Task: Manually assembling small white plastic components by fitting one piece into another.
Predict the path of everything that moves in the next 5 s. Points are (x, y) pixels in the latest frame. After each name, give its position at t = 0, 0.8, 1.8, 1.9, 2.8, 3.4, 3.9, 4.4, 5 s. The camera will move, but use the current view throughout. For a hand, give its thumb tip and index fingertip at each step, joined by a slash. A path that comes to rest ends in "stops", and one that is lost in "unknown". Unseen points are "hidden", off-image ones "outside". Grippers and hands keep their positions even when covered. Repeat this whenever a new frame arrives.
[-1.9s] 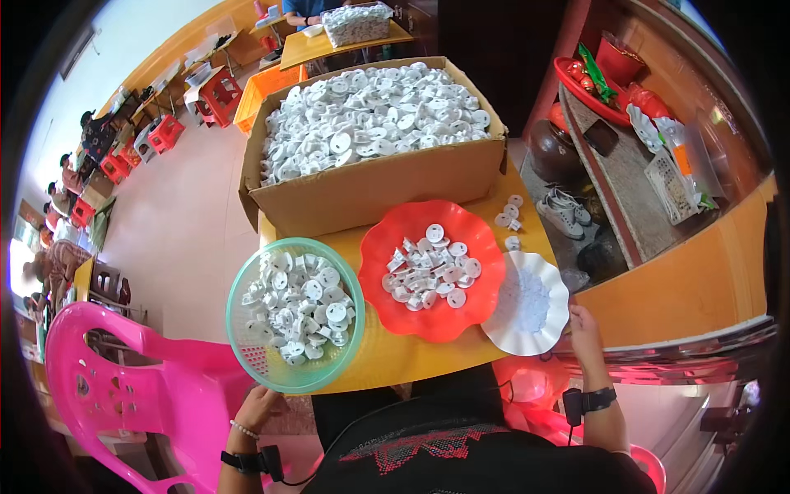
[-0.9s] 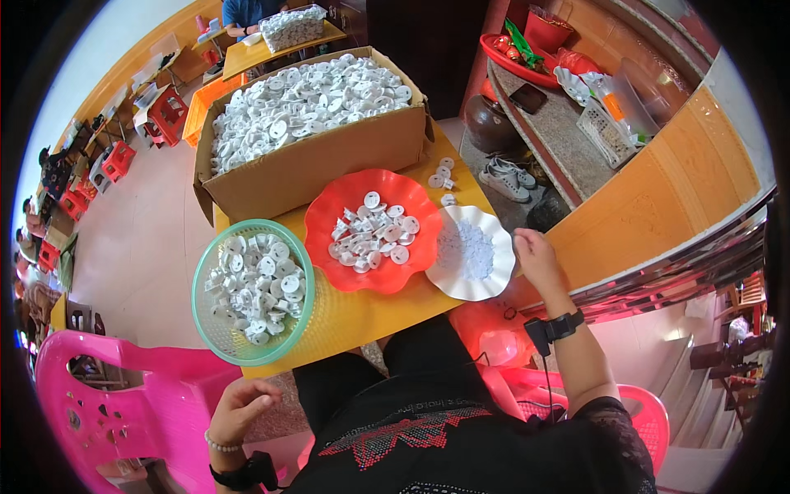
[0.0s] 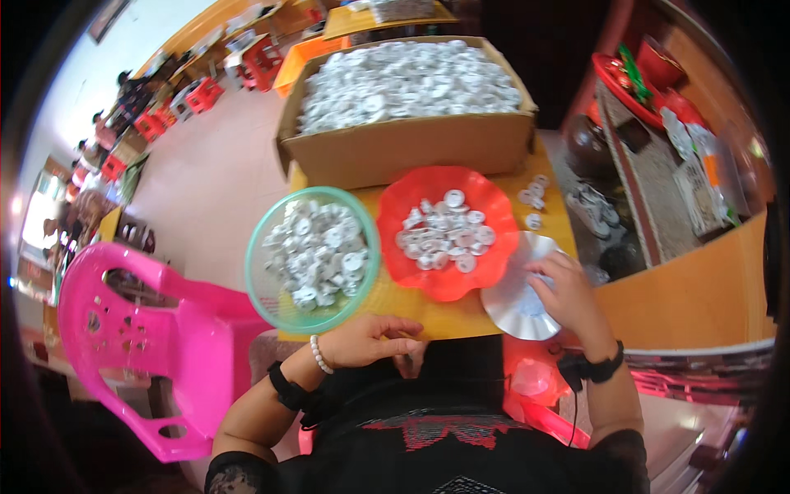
white round plastic part: hidden hidden hidden hidden hidden (459, 303) (468, 339) (466, 348) (462, 338)
left hand: (414, 346)/(421, 330) (340, 355)/(355, 350) (305, 270)/(303, 267) (304, 270)/(304, 266) (465, 264)/(463, 254) (447, 297)/(464, 280) (456, 354)/(482, 315) (461, 370)/(481, 324) (459, 362)/(474, 313)
right hand: (536, 281)/(534, 271) (488, 294)/(483, 284) (543, 296)/(540, 291) (543, 294)/(540, 289) (536, 299)/(536, 296) (532, 308)/(533, 306) (492, 349)/(502, 346) (483, 358)/(494, 356) (481, 349)/(487, 337)

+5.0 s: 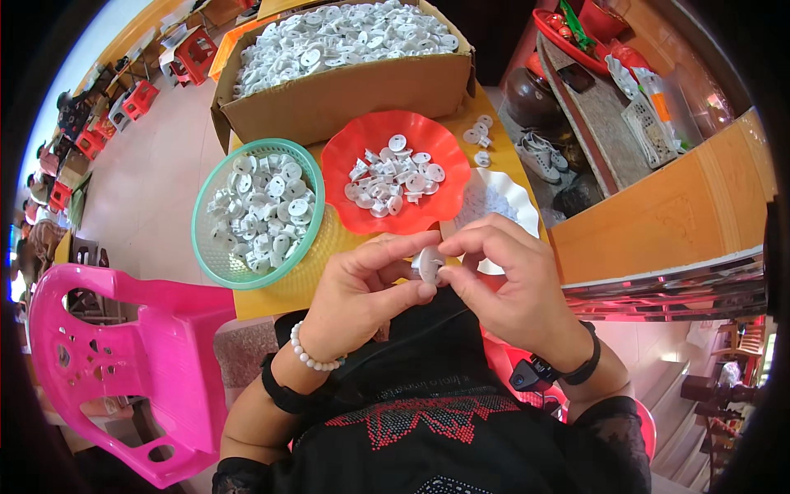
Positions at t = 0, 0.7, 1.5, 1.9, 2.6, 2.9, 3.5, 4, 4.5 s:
white round plastic part: hidden hidden hidden hidden (388, 225) (412, 248) (453, 254) (448, 262) (446, 273)
left hand: (430, 291)/(435, 236) (429, 287)/(433, 232) (382, 223)/(387, 202) (412, 197)/(408, 180) (382, 232)/(391, 210) (405, 265)/(416, 231) (445, 265)/(455, 232) (435, 268)/(451, 246) (438, 275)/(451, 260)
right hand: (451, 269)/(456, 253) (445, 251)/(451, 247) (482, 237)/(486, 232) (480, 230)/(484, 224) (482, 224)/(484, 222) (485, 224)/(491, 222) (498, 223)/(494, 220) (477, 258)/(482, 248) (469, 268)/(464, 255)

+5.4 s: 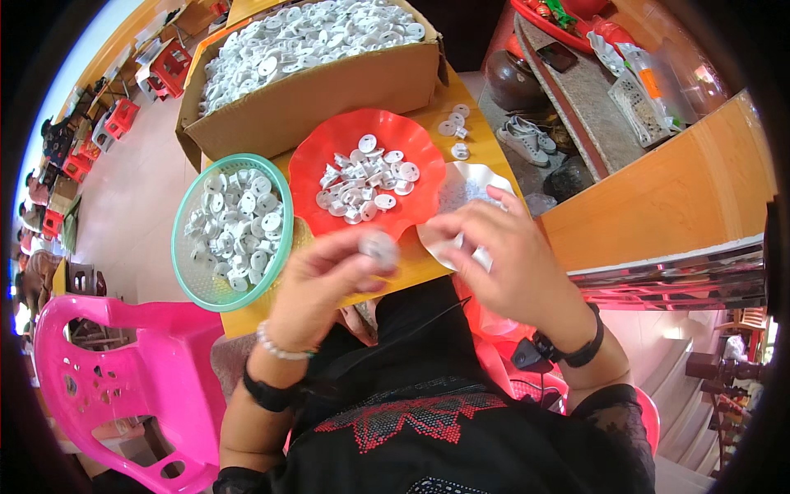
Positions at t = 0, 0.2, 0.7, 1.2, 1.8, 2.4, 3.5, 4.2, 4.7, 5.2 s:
white round plastic part: (378, 251) (231, 212) hidden hidden hidden hidden hidden hidden hidden hidden
white round plastic part: hidden hidden hidden hidden (383, 249) (412, 268) stops
left hand: (370, 259)/(380, 233) (229, 225)/(227, 199) (367, 208)/(366, 196) (377, 211)/(360, 206) (372, 249)/(379, 223) (404, 287)/(415, 248) (410, 285)/(420, 250) (429, 301)/(415, 257) stops
right hand: (452, 252)/(446, 236) (478, 228)/(476, 213) (457, 226)/(460, 214) (462, 214)/(463, 211) (466, 216)/(470, 215) (482, 213)/(479, 206) (484, 217)/(481, 211) (446, 271)/(448, 265) (437, 275)/(442, 271) (441, 269)/(447, 268)

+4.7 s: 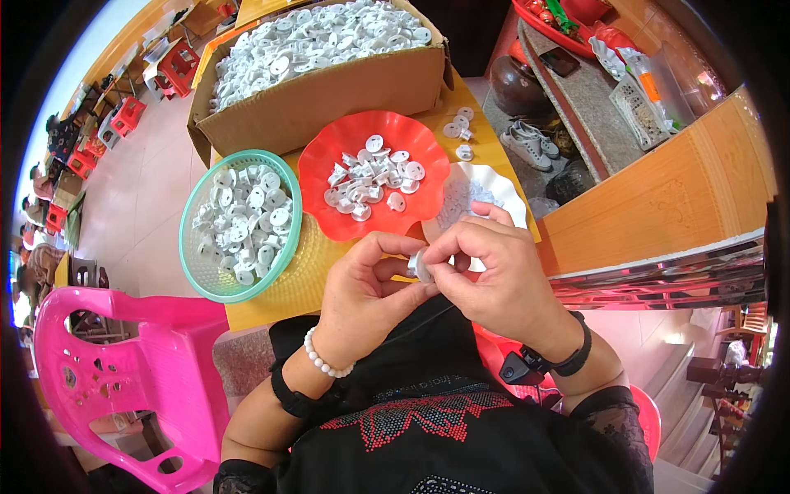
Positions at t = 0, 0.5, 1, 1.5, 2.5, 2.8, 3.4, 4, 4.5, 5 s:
white round plastic part: (421, 266) (421, 261) (301, 211) hidden hidden hidden hidden hidden hidden hidden
white round plastic part: (396, 201) (396, 201) (396, 201) (396, 201) (395, 227) (411, 259) (424, 265) (422, 263) (435, 259) (426, 242)
tiny translucent plastic insert: hidden hidden hidden hidden hidden (437, 243) (428, 263) hidden hidden hidden
left hand: (430, 289)/(421, 250) (429, 288)/(419, 247) (311, 230)/(298, 196) (333, 215)/(331, 191) (387, 230)/(392, 212) (420, 277)/(423, 231) (425, 284)/(425, 249) (426, 280)/(428, 246) (448, 279)/(449, 244) (434, 264)/(434, 231)
right hand: (439, 265)/(444, 261) (444, 261)/(449, 259) (468, 219)/(464, 212) (467, 223)/(470, 218) (475, 219)/(469, 213) (460, 244)/(454, 239) (448, 267)/(445, 262) (447, 262)/(447, 256) (452, 259)/(455, 261) (440, 243)/(446, 243)

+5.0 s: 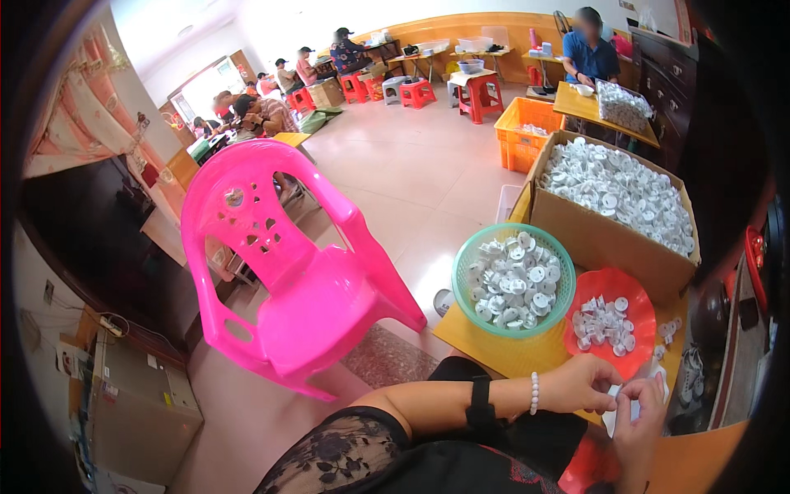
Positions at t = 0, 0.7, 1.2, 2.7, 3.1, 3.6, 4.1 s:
white round plastic part: hidden hidden hidden (610, 352) (612, 372) (610, 372) (611, 382)
tiny translucent plastic insert: hidden hidden hidden (633, 399) (621, 387) (626, 384) hidden
left hand: (607, 408)/(620, 388) (530, 276)/(524, 252) (588, 346)/(591, 331) (602, 345)/(615, 339) (605, 370)/(615, 363) (601, 367)/(616, 371) (603, 366)/(613, 382)
right hand: (625, 397)/(628, 399) (630, 406)/(637, 399) (634, 400)/(636, 399) (636, 399)/(636, 395) (628, 393)/(627, 387) (628, 391)/(632, 382) (631, 394)/(639, 385)

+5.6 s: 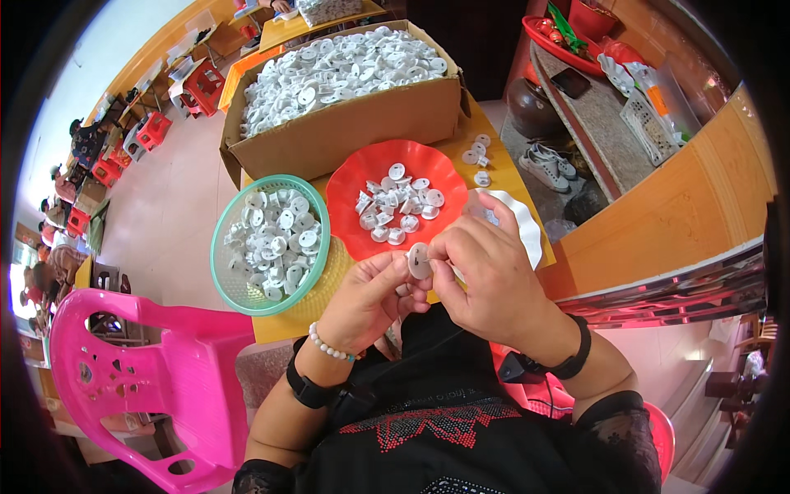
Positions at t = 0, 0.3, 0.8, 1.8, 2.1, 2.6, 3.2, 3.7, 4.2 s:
white round plastic part: (420, 261) (421, 261) (423, 255) (440, 247) (410, 255) (419, 265) (416, 278) (426, 281) (419, 272)
left hand: (395, 255)/(422, 263) (397, 256)/(423, 267) (398, 249)/(426, 260) (420, 244)/(437, 255) (389, 258)/(415, 260) (393, 262)/(420, 268) (396, 277)/(422, 278) (404, 279)/(429, 280) (396, 269)/(420, 275)
right hand: (444, 259)/(447, 258) (444, 263)/(447, 259) (448, 257)/(452, 256) (451, 249)/(454, 249) (437, 259)/(441, 259) (444, 270)/(450, 266) (441, 284)/(444, 279) (451, 275)/(452, 277) (445, 276)/(446, 271)

